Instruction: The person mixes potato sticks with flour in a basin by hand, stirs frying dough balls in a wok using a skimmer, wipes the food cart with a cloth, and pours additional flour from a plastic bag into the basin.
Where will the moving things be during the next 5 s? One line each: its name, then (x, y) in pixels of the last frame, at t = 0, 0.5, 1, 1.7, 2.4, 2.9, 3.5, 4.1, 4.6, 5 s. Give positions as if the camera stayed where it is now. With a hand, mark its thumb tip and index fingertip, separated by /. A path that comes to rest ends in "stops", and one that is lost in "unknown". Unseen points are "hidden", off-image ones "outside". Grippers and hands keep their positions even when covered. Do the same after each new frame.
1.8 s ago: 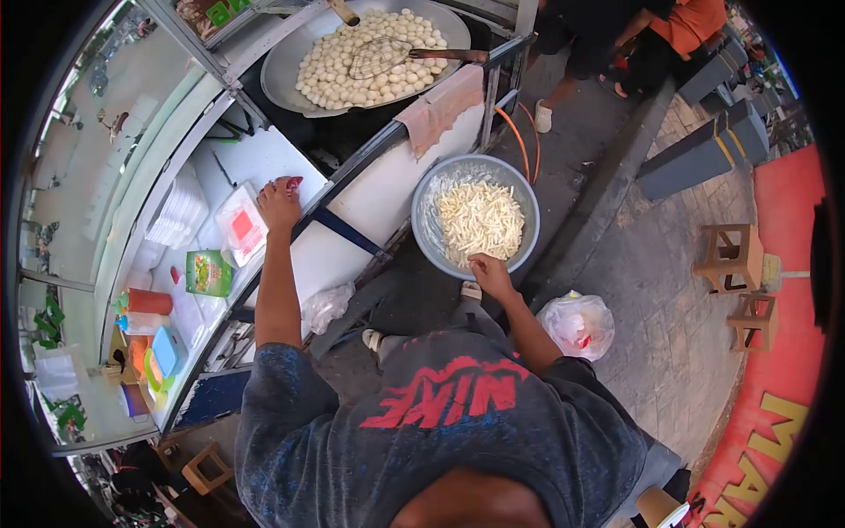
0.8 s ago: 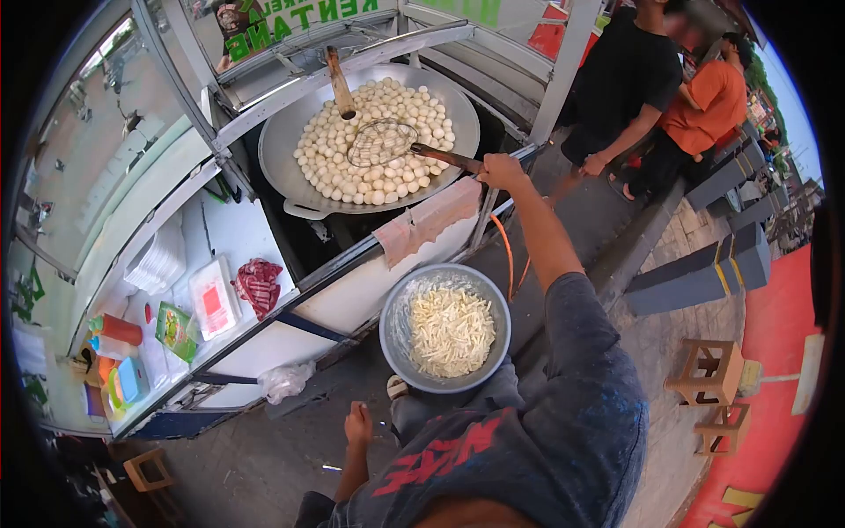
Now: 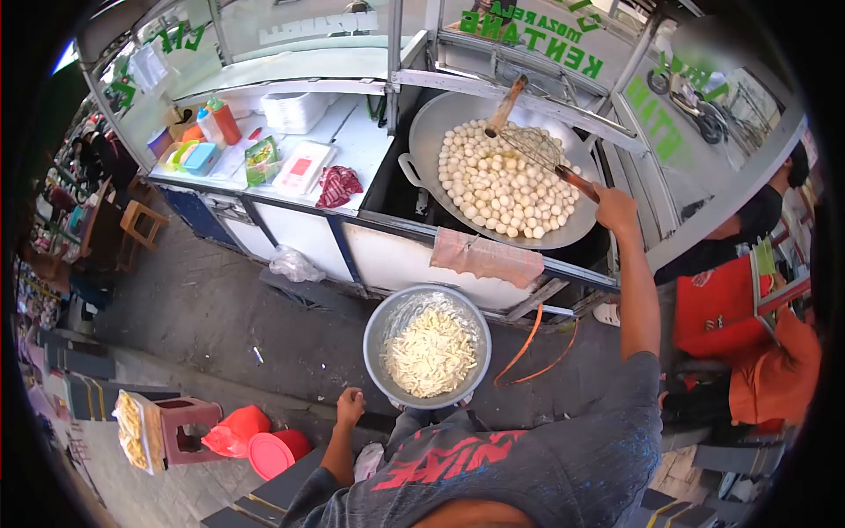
wire skimmer with wooden handle: (552, 166) (566, 190) (496, 172) (587, 186) (490, 166) (520, 198) (553, 180) (500, 168) (571, 187) (574, 175)
left hand: (360, 394)/(360, 392) (372, 437)/(374, 438) (409, 454)/(409, 453) (396, 435)/(400, 443) (428, 470)/(427, 475) (405, 431)/(400, 434) (431, 467)/(428, 472) (412, 436)/(416, 441) (418, 428)/(414, 435) (427, 466)/(434, 473)
right hand: (600, 205)/(595, 185) (572, 230)/(576, 216) (509, 208)/(508, 200) (615, 248)/(614, 217) (496, 203)/(496, 196) (557, 262)/(559, 229) (556, 222)/(559, 209) (521, 221)/(517, 205) (612, 250)/(606, 219) (591, 218)/(589, 200)

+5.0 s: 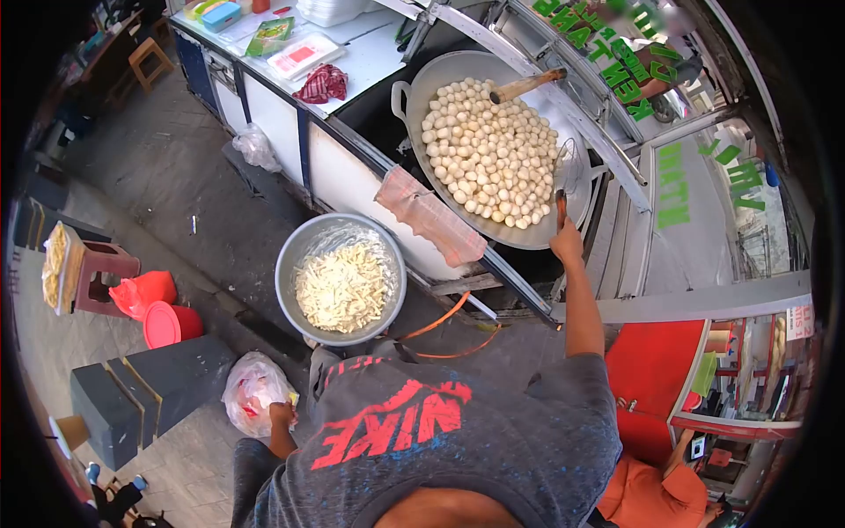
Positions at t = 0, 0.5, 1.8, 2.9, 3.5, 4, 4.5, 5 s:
wire skimmer with wooden handle: (562, 187) (482, 133) (483, 142) (500, 199) stops
red and white checkered cloth: (321, 84) (321, 84) (321, 84) (321, 84) (321, 84) (337, 75) (345, 74) (345, 74)
green printed packet: (269, 37) (269, 37) (269, 37) (269, 37) (269, 37) (269, 37) (269, 37) (176, 38)
left hand: (290, 397)/(293, 407) (290, 385)/(284, 385) (296, 394)/(297, 396) (266, 348)/(269, 347) (191, 282)/(215, 269) (190, 253)/(196, 258) (178, 223)/(182, 226) (162, 43)/(169, 37)
right hand: (557, 236)/(565, 218) (476, 179)/(478, 172) (472, 179)/(475, 177) (431, 279)/(444, 254) (273, 151)/(276, 131) (323, 51)/(338, 59) (261, 40)/(284, 36) (186, 42)/(195, 26)

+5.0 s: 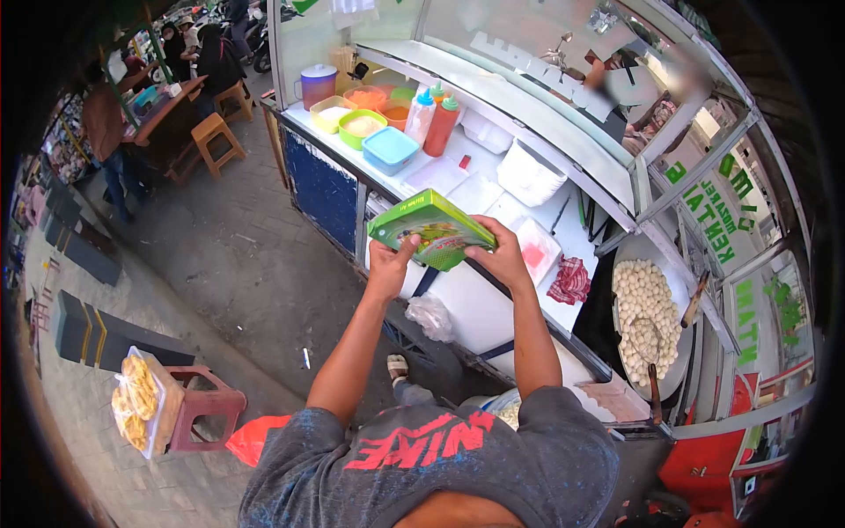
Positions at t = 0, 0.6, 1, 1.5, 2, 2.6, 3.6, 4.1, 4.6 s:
green printed packet: (432, 230) outside hidden hidden hidden hidden hidden hidden hidden
left hand: (419, 238)/(417, 221) (370, 179)/(375, 176) (321, 182)/(320, 180) (326, 233)/(326, 233) (366, 300)/(363, 300) (281, 471)/(281, 472) (259, 465)/(256, 475) (272, 467)/(272, 471) (272, 470)/(267, 475)
right hand: (464, 252)/(466, 222) outside outside outside (327, 444)/(322, 443) (260, 446)/(263, 461) (252, 439)/(248, 441) (259, 443)/(255, 444) (226, 450)/(227, 454)

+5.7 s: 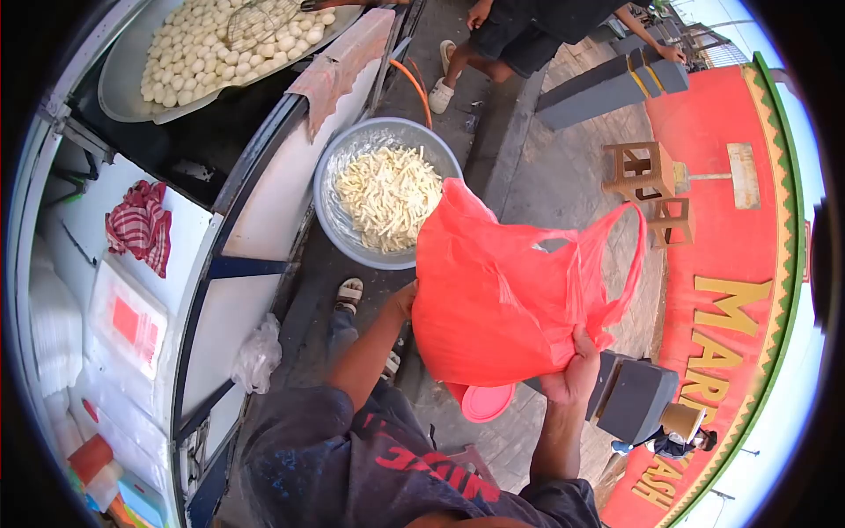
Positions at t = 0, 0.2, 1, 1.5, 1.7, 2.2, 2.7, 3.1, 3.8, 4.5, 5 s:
red plastic bag of flour: (508, 298) (471, 276) (451, 256) (455, 239) (454, 237) (457, 237) (453, 254) (461, 263) (440, 264) (454, 258) (459, 260)
right hand: (580, 321)/(565, 299) (526, 233)/(507, 223) (478, 197)/(467, 193) (480, 178)/(470, 172) (479, 175)/(472, 170) (490, 181)/(486, 176) (501, 205)/(493, 198) (517, 244)/(514, 235) (479, 234)/(475, 226) (499, 263)/(495, 254) (509, 264)/(509, 253)

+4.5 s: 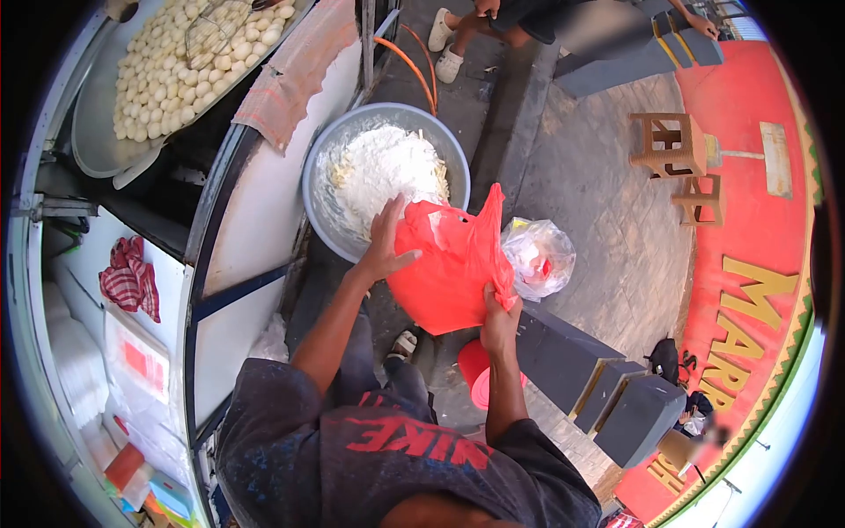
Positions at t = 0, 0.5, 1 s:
red plastic bag of flour: (449, 265) (459, 272) (471, 285)
left hand: (420, 256)/(406, 203) (416, 247)/(417, 240) (415, 266)/(414, 269)
right hand: (489, 284)/(487, 271) (501, 285)/(503, 271) (526, 302)/(528, 287)

